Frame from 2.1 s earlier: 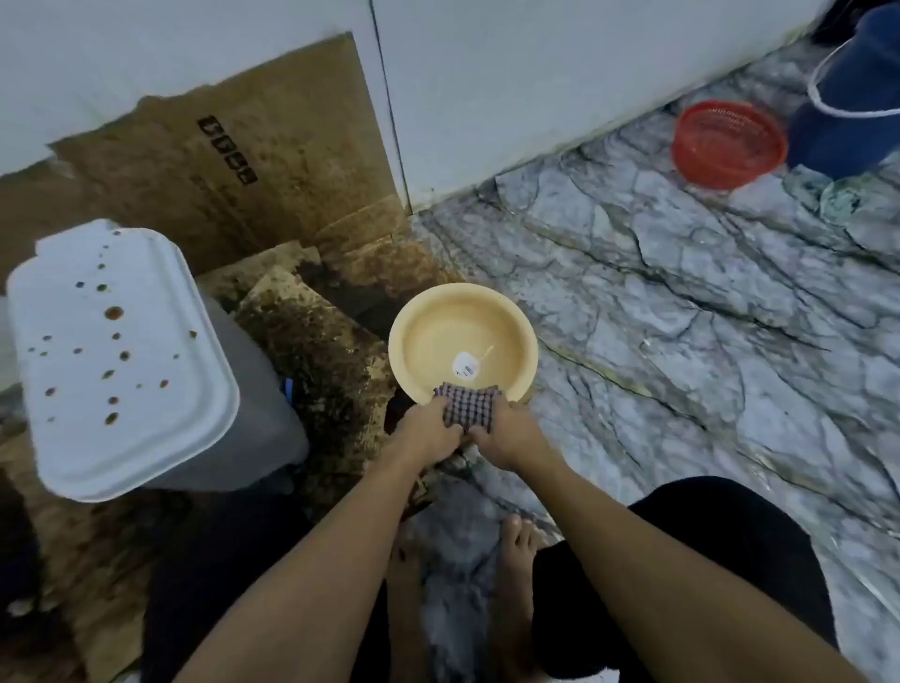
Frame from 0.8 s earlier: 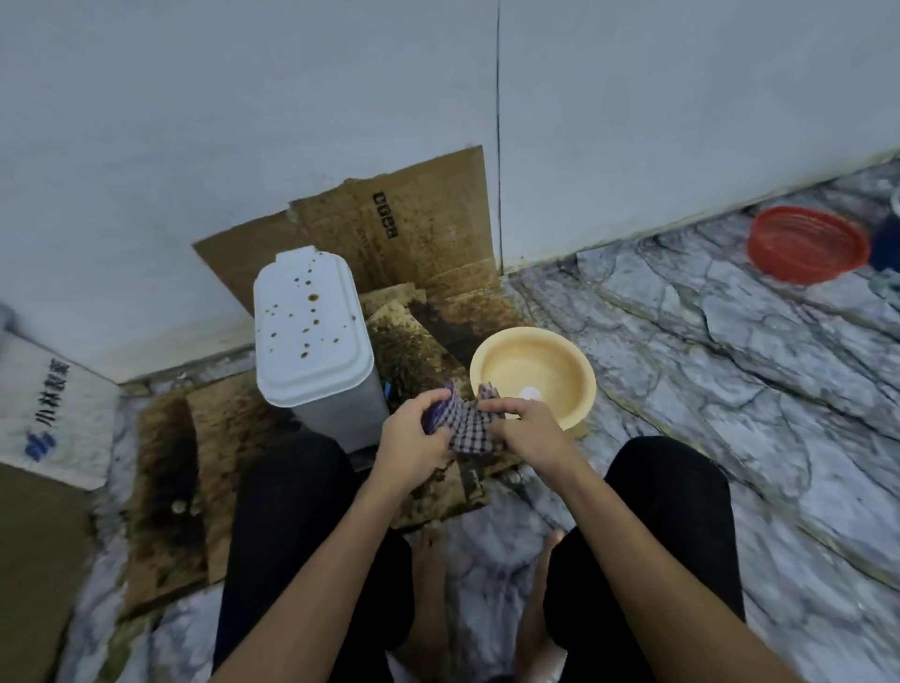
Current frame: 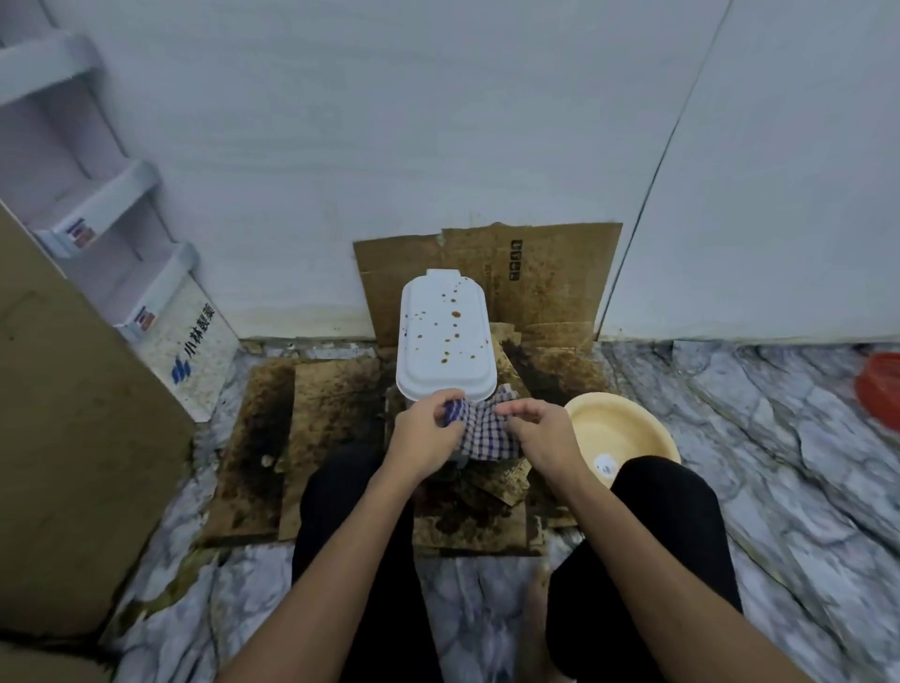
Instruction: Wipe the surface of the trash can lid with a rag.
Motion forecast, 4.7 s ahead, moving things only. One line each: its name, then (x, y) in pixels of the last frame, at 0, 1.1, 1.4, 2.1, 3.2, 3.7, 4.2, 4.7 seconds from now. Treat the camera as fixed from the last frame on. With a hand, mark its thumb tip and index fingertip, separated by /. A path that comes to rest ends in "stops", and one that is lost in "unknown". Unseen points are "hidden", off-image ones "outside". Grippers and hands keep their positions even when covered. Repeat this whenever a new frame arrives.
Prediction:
purple checkered rag: (482, 427) (436, 355) (437, 352) (437, 290) (506, 333) (481, 364) (478, 332) (482, 367)
left hand: (459, 420)/(461, 390) (439, 374)/(408, 341) (462, 375)/(403, 334) (463, 377)/(403, 332) (466, 353)/(441, 326) (461, 346)/(454, 333) stops
right hand: (507, 421)/(495, 414) (451, 353)/(446, 339) (442, 362)/(431, 340) (438, 298)/(431, 279) (520, 331)/(506, 326) (489, 376)/(491, 360) (489, 338)/(487, 325) (494, 378)/(489, 361)

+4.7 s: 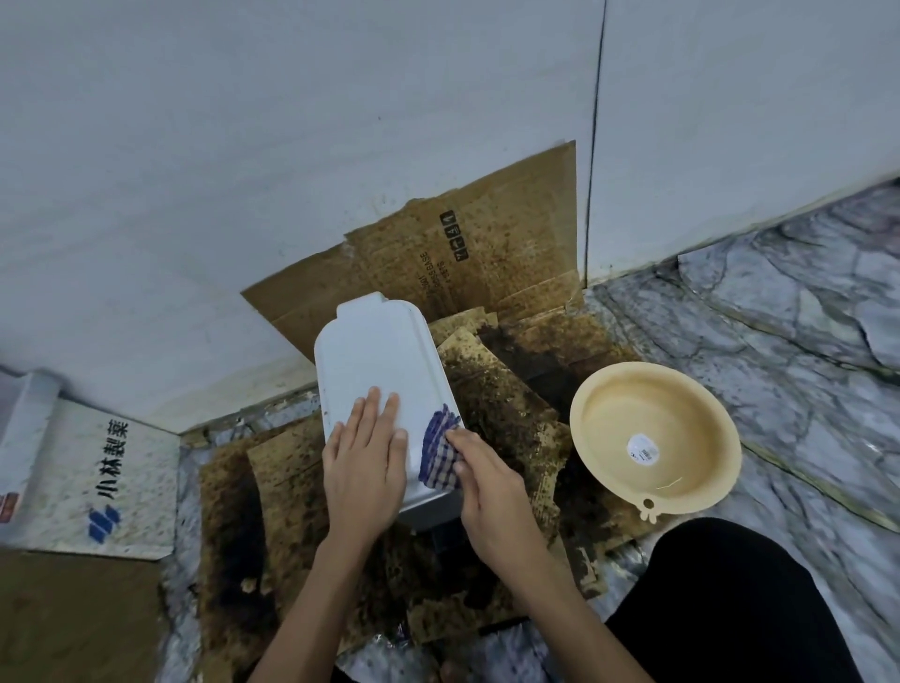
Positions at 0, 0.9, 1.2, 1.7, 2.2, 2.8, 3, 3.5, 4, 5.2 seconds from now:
purple checkered rag: (440, 448) (427, 428) (393, 429) (365, 442) (330, 457) (320, 457) (315, 413) (310, 430) (312, 408) (337, 475)
left hand: (397, 430)/(390, 397) (373, 413)/(379, 395) (352, 436)/(345, 417) (331, 431)/(320, 411) (334, 470)/(316, 445) (327, 478)/(327, 453) (318, 431)/(322, 407) (315, 450)/(318, 425) (314, 422)/(319, 400) (351, 501)/(350, 473)
right hand: (462, 461)/(449, 434) (451, 457)/(438, 416) (393, 451)/(386, 415) (397, 422)/(389, 398) (404, 396)/(423, 357) (401, 401)/(425, 359) (402, 401)/(425, 358) (401, 401)/(425, 359) (401, 400)/(425, 358) (416, 391)/(428, 359)

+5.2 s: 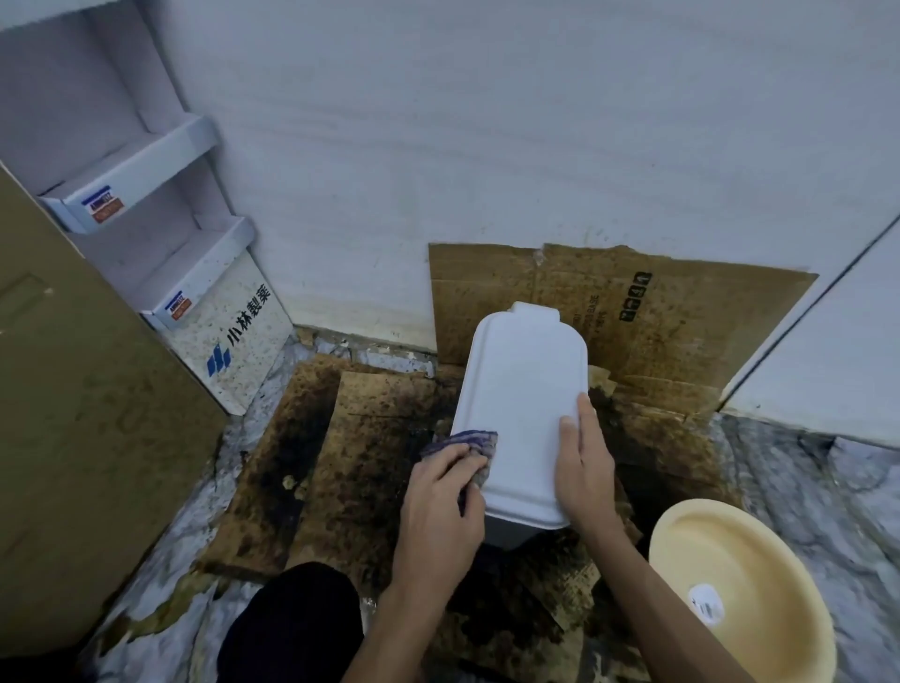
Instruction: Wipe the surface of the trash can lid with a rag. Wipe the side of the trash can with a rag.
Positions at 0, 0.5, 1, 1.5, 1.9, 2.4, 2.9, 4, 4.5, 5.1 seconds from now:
purple checkered rag: (468, 449) (526, 414) (568, 422) (572, 483) (468, 472) (429, 423) (476, 397) (484, 402) (494, 474) (490, 436)
gray trash can with white lid: (520, 425) (520, 425) (520, 425) (507, 417) (466, 423) (448, 423) (448, 422) (456, 423) stops
left hand: (470, 479)/(479, 454) (452, 385)/(466, 362) (475, 416)/(480, 385) (521, 401)/(506, 367) (448, 374)/(444, 335) (415, 368)/(422, 337) (423, 369)/(424, 337) (438, 375)/(440, 341) stops
right hand: (569, 418)/(586, 395) (520, 415)/(528, 385) (563, 423)/(592, 395) (573, 480)/(579, 455) (472, 473)/(468, 443) (422, 420)/(427, 389) (472, 391)/(484, 374) (479, 395)/(493, 378) (488, 467)/(505, 454) (480, 430)/(496, 413)

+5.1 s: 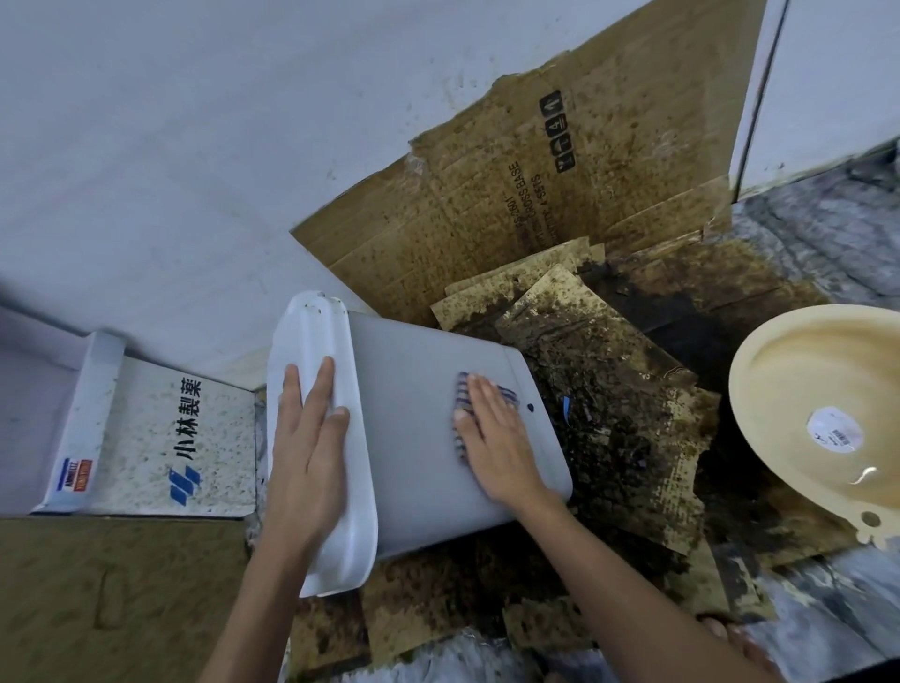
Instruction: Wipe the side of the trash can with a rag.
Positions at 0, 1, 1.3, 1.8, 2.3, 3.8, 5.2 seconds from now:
purple checkered rag: (478, 408) (547, 451) (539, 498) (485, 459) (385, 436) (586, 419) (581, 377)
gray trash can with white lid: (412, 437) (412, 435) (416, 434) (414, 436) (412, 434) (424, 509) (453, 428)
left hand: (337, 406)/(331, 354) (340, 409)/(331, 356) (344, 406)/(326, 357) (343, 407)/(322, 360) (340, 411)/(324, 363) (324, 468)/(259, 426) (355, 355)/(319, 301)
right hand: (460, 412)/(472, 376) (549, 456)/(555, 435) (544, 496)/(540, 473) (477, 468)/(478, 433) (378, 450)/(368, 411) (593, 398)/(587, 387) (582, 379)/(574, 350)

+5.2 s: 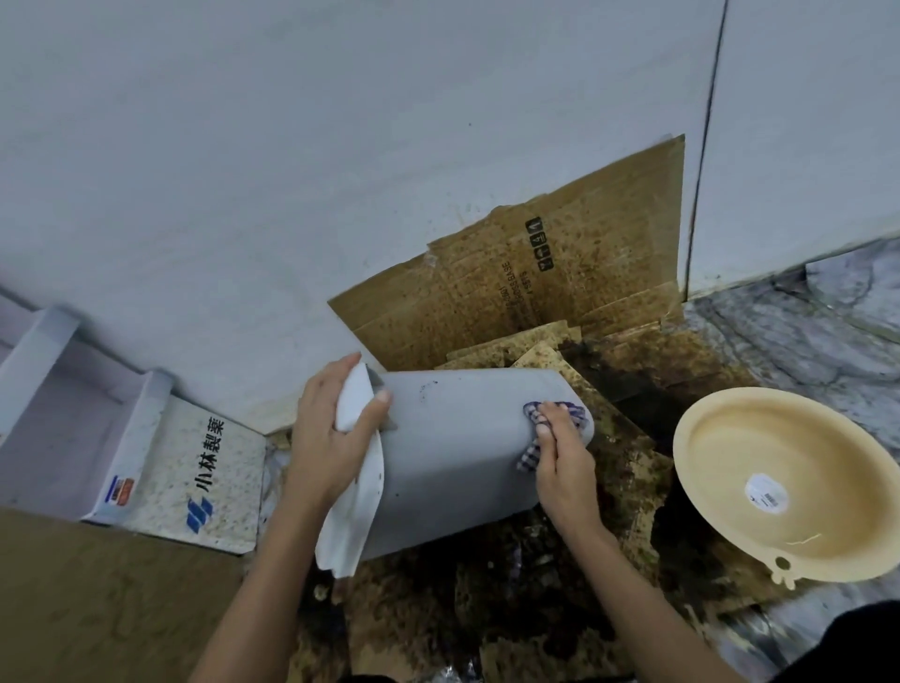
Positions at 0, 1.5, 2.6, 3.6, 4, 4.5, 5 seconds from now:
purple checkered rag: (546, 427) (443, 413) (519, 393) (424, 404) (530, 392) (533, 403) (559, 405)
gray trash can with white lid: (447, 455) (458, 450) (435, 470) (428, 467) (435, 467) (422, 472) (438, 482)
left hand: (386, 393)/(362, 356) (381, 367)/(383, 344) (330, 424)/(336, 403) (321, 432)/(328, 410) (337, 422)/(344, 393) (340, 423)/(335, 435) (346, 443)/(336, 430)
right hand: (546, 427)/(541, 406) (445, 418)/(435, 390) (510, 391)/(512, 369) (395, 396)/(390, 389) (529, 398)/(533, 379) (509, 406)/(505, 379) (564, 401)/(560, 391)

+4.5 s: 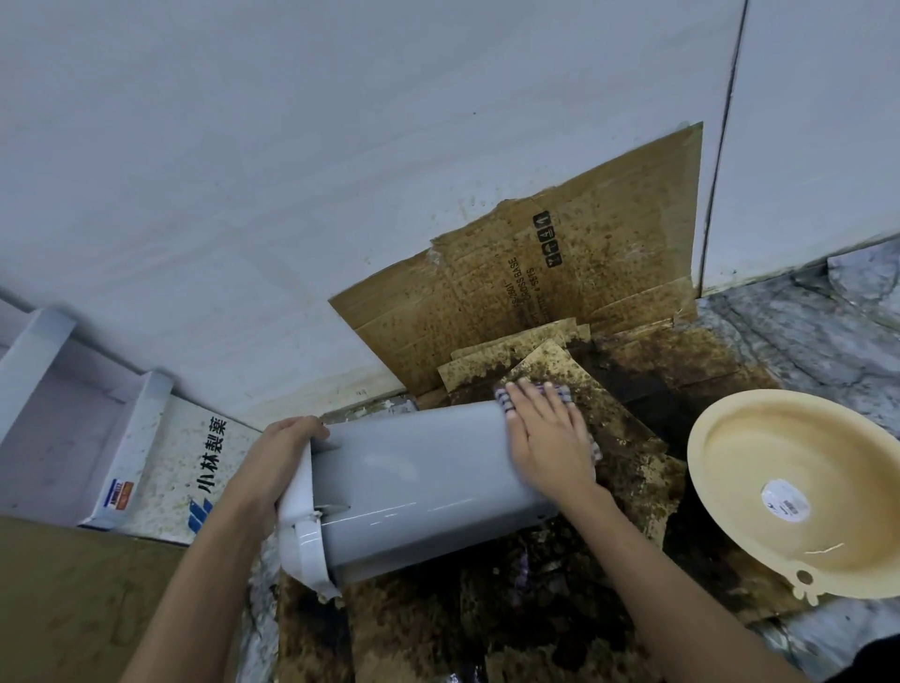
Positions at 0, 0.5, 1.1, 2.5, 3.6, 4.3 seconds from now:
purple checkered rag: (541, 408) (568, 410) (604, 462) (498, 508) (509, 470) (462, 405)
gray trash can with white lid: (425, 482) (442, 493) (470, 466) (470, 474) stops
left hand: (338, 432)/(334, 443) (344, 453)/(335, 438) (416, 499)/(381, 432) (402, 468)/(390, 425) (403, 478)/(385, 430) (403, 480)/(390, 429)
right hand: (516, 411)/(512, 383) (574, 406)/(569, 395) (616, 460)/(609, 445) (486, 525)/(483, 484) (500, 484)/(506, 448) (455, 414)/(457, 384)

